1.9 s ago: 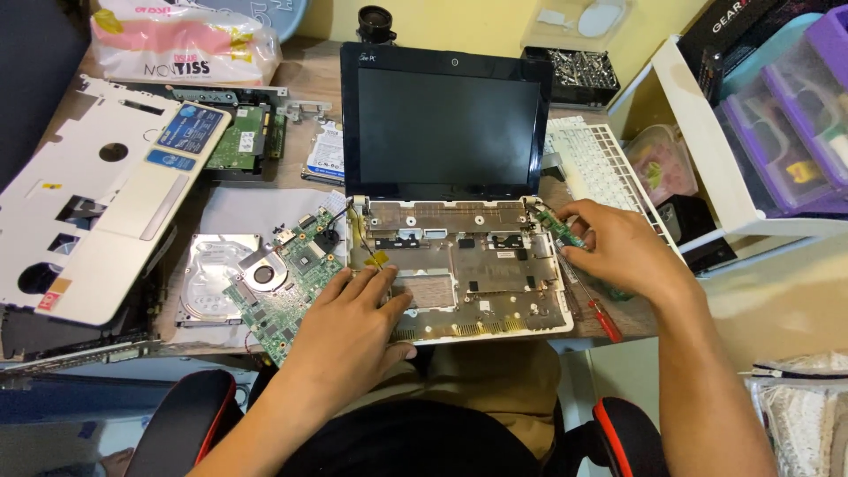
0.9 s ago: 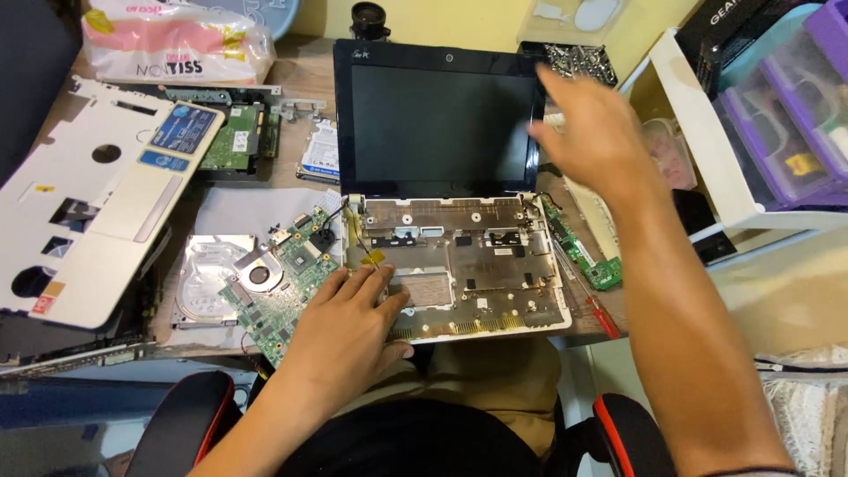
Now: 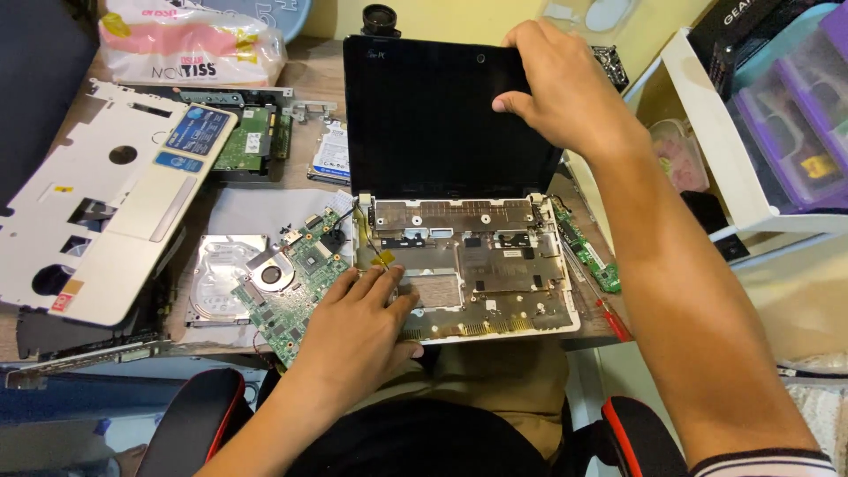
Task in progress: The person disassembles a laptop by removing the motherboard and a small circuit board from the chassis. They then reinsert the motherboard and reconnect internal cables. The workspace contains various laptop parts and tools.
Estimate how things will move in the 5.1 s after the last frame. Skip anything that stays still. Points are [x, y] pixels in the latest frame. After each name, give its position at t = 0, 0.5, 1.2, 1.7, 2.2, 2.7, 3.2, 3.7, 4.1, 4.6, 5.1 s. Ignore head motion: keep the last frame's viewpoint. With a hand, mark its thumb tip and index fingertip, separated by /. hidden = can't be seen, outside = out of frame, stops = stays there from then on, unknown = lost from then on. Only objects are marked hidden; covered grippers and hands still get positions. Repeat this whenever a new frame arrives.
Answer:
small narrow green circuit board: [583, 249] [583, 249] [583, 249] [583, 249] [583, 249] [593, 253] [613, 247] [596, 259] [569, 255] [563, 259] [607, 251]
left hand: [421, 350]/[410, 291] [419, 352]/[408, 294] [418, 351]/[411, 291] [460, 106]/[471, 27] [436, 108]/[469, 93] [454, 105]/[473, 86] [455, 103]/[476, 81] stops
right hand: [496, 104]/[510, 53] [509, 123]/[527, 75] [507, 128]/[526, 79] [501, 128]/[530, 80] [578, 171]/[586, 126] [592, 276]/[597, 244] [621, 263]/[618, 234] [598, 282]/[599, 249] [568, 281]/[570, 245] [556, 300]/[568, 249] [627, 265]/[603, 244]

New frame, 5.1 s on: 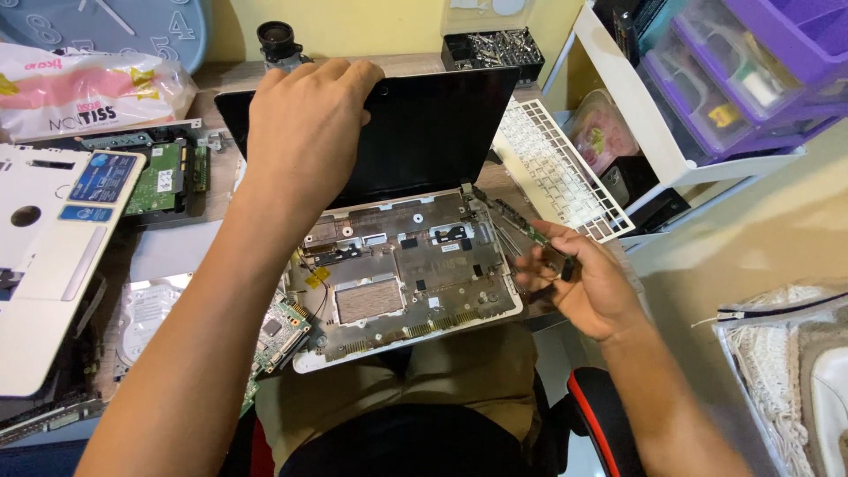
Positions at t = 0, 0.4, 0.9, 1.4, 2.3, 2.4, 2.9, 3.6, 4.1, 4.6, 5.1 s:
small narrow green circuit board: [533, 235] [520, 243] [505, 251] [491, 247] [494, 248] [500, 245] [489, 248] stops
right hand: [556, 244]/[533, 227] [548, 248]/[531, 226] [524, 269]/[509, 235] [496, 281]/[500, 236] [505, 302]/[495, 252] [516, 308]/[503, 253] [503, 308]/[489, 258] [511, 305]/[488, 270] [534, 307]/[483, 274] [507, 301]/[480, 272] [496, 304]/[476, 268]

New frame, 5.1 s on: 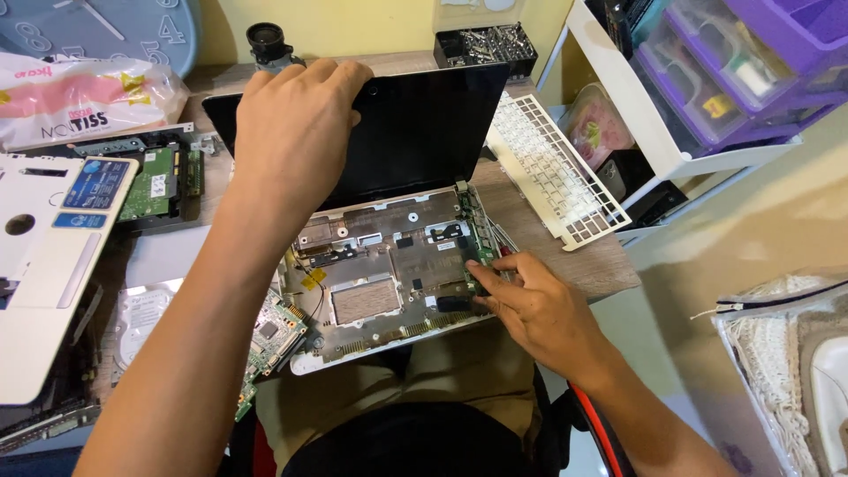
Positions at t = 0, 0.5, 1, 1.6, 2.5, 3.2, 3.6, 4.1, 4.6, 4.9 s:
small narrow green circuit board: [482, 245] [483, 245] [486, 244] [486, 245] [494, 241] [527, 223] [505, 242] [485, 246] stops
right hand: [490, 301]/[469, 266] [509, 292]/[478, 265] [523, 280]/[481, 266] [504, 291]/[486, 260] [523, 270]/[506, 239] [557, 224]/[549, 218] [519, 268]/[512, 248] [491, 298]/[479, 262] stops

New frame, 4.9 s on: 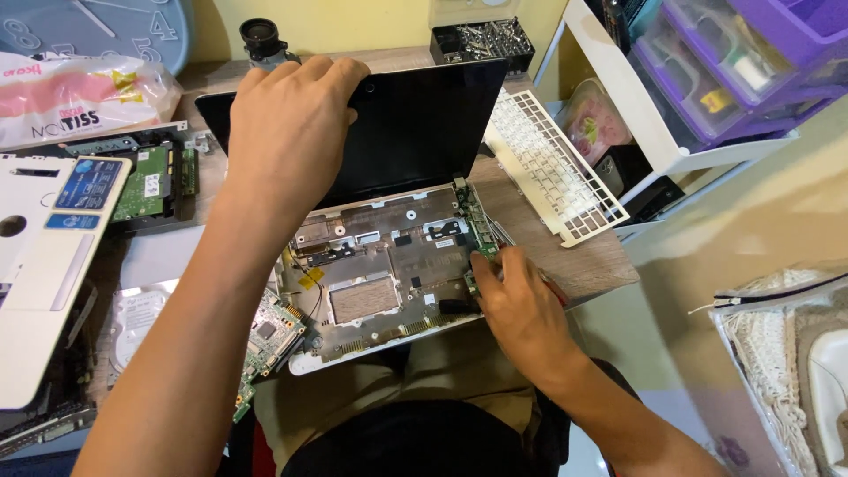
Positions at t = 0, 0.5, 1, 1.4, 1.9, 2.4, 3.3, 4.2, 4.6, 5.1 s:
right hand: [492, 289]/[477, 255] [486, 301]/[476, 252] [494, 291]/[478, 253] [493, 304]/[480, 256] [493, 301]/[483, 261] [496, 305]/[482, 262] [474, 237]/[476, 214] [459, 210]/[478, 188] [465, 216]/[462, 190] [465, 217]/[465, 190]

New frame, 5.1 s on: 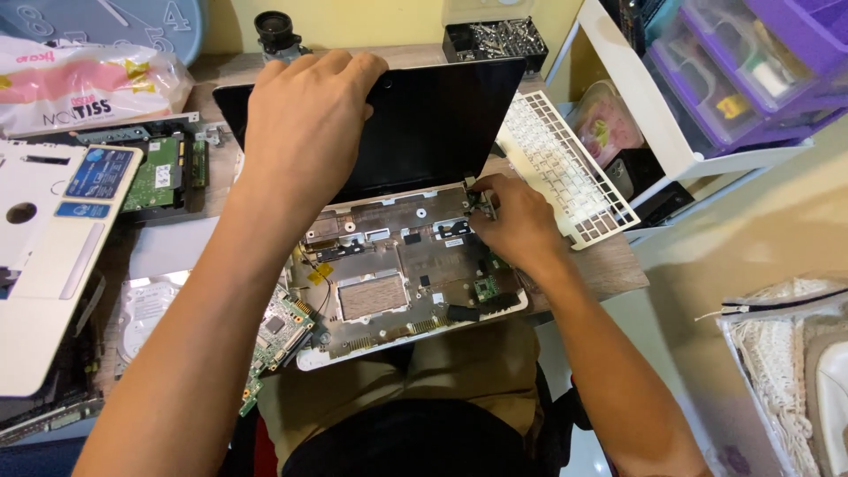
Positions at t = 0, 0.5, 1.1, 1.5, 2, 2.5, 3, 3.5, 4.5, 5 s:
small narrow green circuit board: [485, 246] [489, 242] [532, 234] [541, 234] [533, 226] [499, 240] [507, 235] [560, 177] [537, 245] [509, 255]
right hand: [477, 216]/[478, 190] [487, 263]/[491, 231] [548, 248]/[540, 232] [574, 225]/[562, 228] [551, 251]/[543, 225] [511, 269]/[487, 264] [526, 269]/[517, 245] [594, 161]/[599, 151] [573, 271]/[577, 227] [534, 314]/[540, 271]

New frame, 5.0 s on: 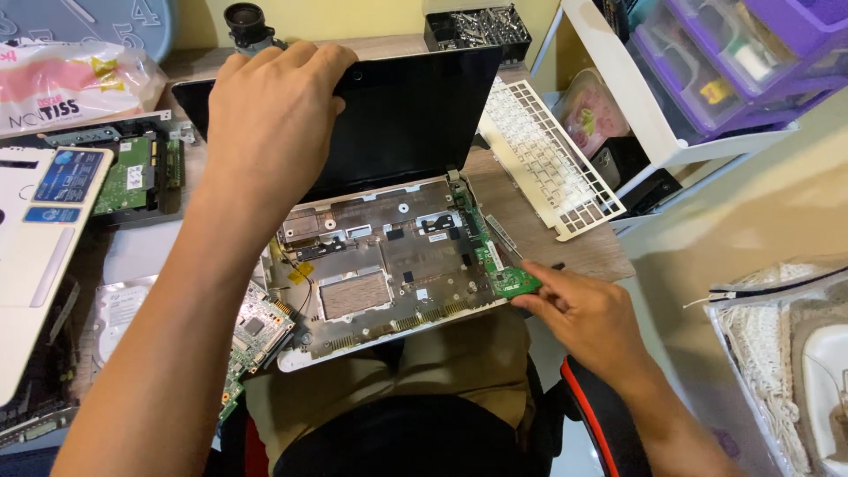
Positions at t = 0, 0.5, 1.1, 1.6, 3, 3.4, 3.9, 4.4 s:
small narrow green circuit board: [492, 249] [494, 250] [488, 249] [505, 237] [495, 235] [499, 239] [518, 228] [496, 236]
right hand: [518, 309]/[522, 265] [521, 297]/[527, 265] [516, 289]/[505, 265] [532, 276]/[531, 230] [516, 300]/[487, 298] [534, 282]/[514, 258] [551, 281]/[515, 272] [526, 288]/[499, 275]

